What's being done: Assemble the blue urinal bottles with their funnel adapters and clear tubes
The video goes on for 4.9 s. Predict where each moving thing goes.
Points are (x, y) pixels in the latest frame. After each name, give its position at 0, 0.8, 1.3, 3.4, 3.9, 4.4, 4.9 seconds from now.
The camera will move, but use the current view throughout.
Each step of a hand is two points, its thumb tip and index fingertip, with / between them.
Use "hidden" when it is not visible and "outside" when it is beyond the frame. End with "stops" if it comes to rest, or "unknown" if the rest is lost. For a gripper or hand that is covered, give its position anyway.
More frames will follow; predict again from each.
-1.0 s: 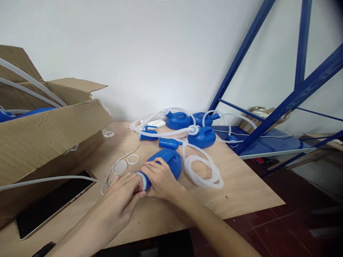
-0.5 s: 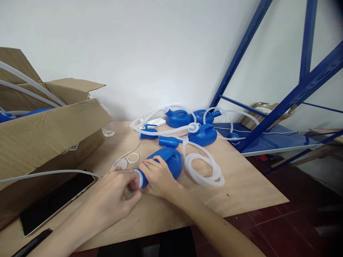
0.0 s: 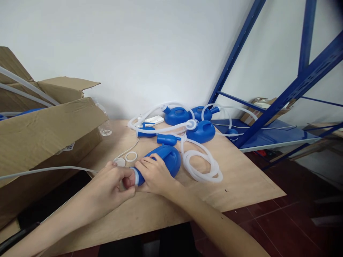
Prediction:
blue urinal bottle: (162, 162) (161, 162) (162, 162) (162, 161) (162, 161) (162, 162) (179, 184)
white bottle neck ring: (135, 176) (134, 179) (132, 179) hidden hidden (131, 179) (155, 160)
left hand: (129, 186)/(125, 192) (132, 182)/(136, 184) (135, 175)/(137, 187) unknown
right hand: (129, 182)/(134, 170) (134, 191)/(129, 164) (131, 192)/(129, 165) (132, 187)/(130, 166) (134, 183)/(130, 167) (126, 193)/(128, 165) (148, 175)/(155, 153)

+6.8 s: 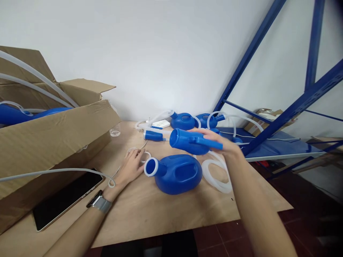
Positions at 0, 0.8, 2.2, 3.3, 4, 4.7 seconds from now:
blue funnel adapter with handle: hidden (185, 175) (190, 170) (189, 184) (181, 145) (178, 144)
white funnel rim ring: (145, 156) (171, 174) (188, 182) (190, 198) (170, 147) (166, 145)
translucent cap with strap: (132, 151) (132, 151) (132, 151) (132, 151) (134, 149) (133, 142)
left hand: (146, 160)/(146, 151) (162, 179)/(162, 156) (176, 179)/(167, 154) (172, 201)/(181, 174) (138, 156)/(139, 149) (145, 143)/(135, 138)

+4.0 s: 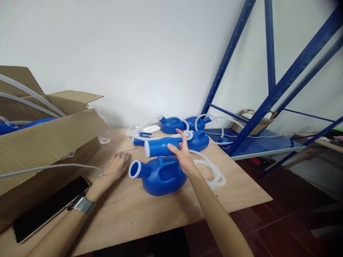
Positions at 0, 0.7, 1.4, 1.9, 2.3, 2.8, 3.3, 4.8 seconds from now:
blue funnel adapter with handle: (163, 147) (161, 146) (163, 141) (166, 142) (166, 143) (168, 142) (167, 143) (166, 144)
white funnel rim ring: (147, 148) (147, 148) (149, 140) (153, 139) (153, 141) hidden hidden hidden
translucent cap with strap: (123, 155) (120, 148) (147, 140) (150, 139) (151, 141) (156, 136) (156, 138) (154, 141)
left hand: (127, 161)/(128, 155) (131, 147)/(122, 143) (149, 136)/(152, 130) (151, 145)/(153, 131) (157, 143)/(156, 138) (156, 145)/(157, 131) (156, 148)/(158, 151) (157, 151)/(157, 152)
right hand: (167, 143)/(178, 128) (164, 140)/(170, 135) (164, 144)/(178, 130) (168, 140)/(179, 131) (168, 140)/(172, 135) (173, 136)/(173, 136) stops

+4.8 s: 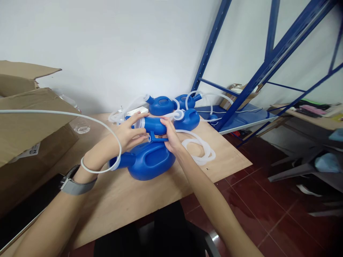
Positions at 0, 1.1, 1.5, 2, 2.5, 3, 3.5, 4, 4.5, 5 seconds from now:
blue funnel adapter with handle: (155, 127) (156, 127) (156, 127) (152, 126) (147, 124) (147, 126) (152, 127) (151, 126) (151, 126) (150, 123)
translucent cap with strap: (140, 124) (143, 125) (143, 126) (138, 123) (134, 121) (135, 122) (141, 124) (139, 124) (138, 124) (134, 122)
left hand: (145, 136)/(146, 137) (146, 135)/(146, 137) (147, 138)/(145, 137) (144, 133)/(142, 135) (142, 130)/(139, 134) (143, 133)/(139, 135) (147, 135)/(145, 136) (146, 134)/(143, 134) (146, 133)/(143, 135) (144, 136)/(144, 131)
right hand: (161, 118)/(159, 118) (162, 117)/(159, 118) (161, 118)/(159, 119) (162, 115)/(159, 111) (142, 139)/(156, 114) (142, 136)/(153, 117) (148, 139)/(149, 120) (150, 139)/(145, 120) (149, 138)/(146, 121) (148, 136)/(144, 121)

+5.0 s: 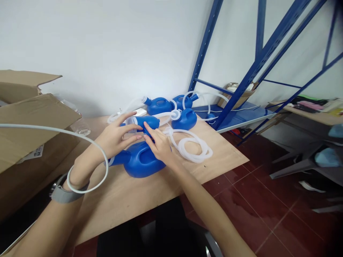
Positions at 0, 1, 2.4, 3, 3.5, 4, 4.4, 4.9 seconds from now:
blue urinal bottle: (143, 160) (143, 160) (147, 151) (157, 149) (163, 153) (162, 150) (163, 151) (161, 154)
white bottle neck ring: (110, 159) (110, 159) hidden hidden hidden (135, 146) hidden hidden
blue funnel adapter with handle: (147, 124) (114, 139) (109, 152) stops
translucent cap with strap: (132, 123) (97, 141) (97, 159) stops
coiled clear tube with connector cap: (193, 146) (196, 145) (188, 137) (193, 121) (169, 105) (165, 102) (163, 113) (161, 117)
left hand: (141, 136)/(142, 131) (105, 142)/(101, 138) (143, 147)/(146, 139) (156, 132)/(151, 133) (141, 135)/(141, 112) (120, 131)/(124, 121) (139, 146)/(141, 133) (139, 142)/(138, 139)
right hand: (145, 135)/(142, 122) (169, 133)/(170, 124) (174, 134)/(174, 133) (182, 126)/(185, 127) (148, 138)/(144, 136) (164, 140)/(168, 136) (161, 143)/(160, 135) (159, 147)/(158, 138)

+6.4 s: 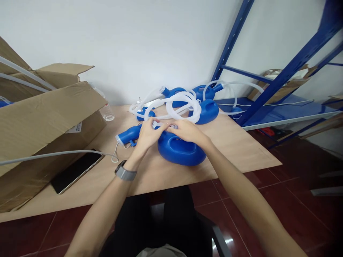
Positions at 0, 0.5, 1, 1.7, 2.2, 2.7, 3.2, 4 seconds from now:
left hand: (167, 122)/(160, 124) (163, 125)/(159, 124) (155, 120)/(159, 124) (160, 127)/(159, 124) (166, 129)/(157, 123) (163, 127)/(157, 123) stops
right hand: (165, 127)/(166, 131) (167, 134)/(163, 130) stops

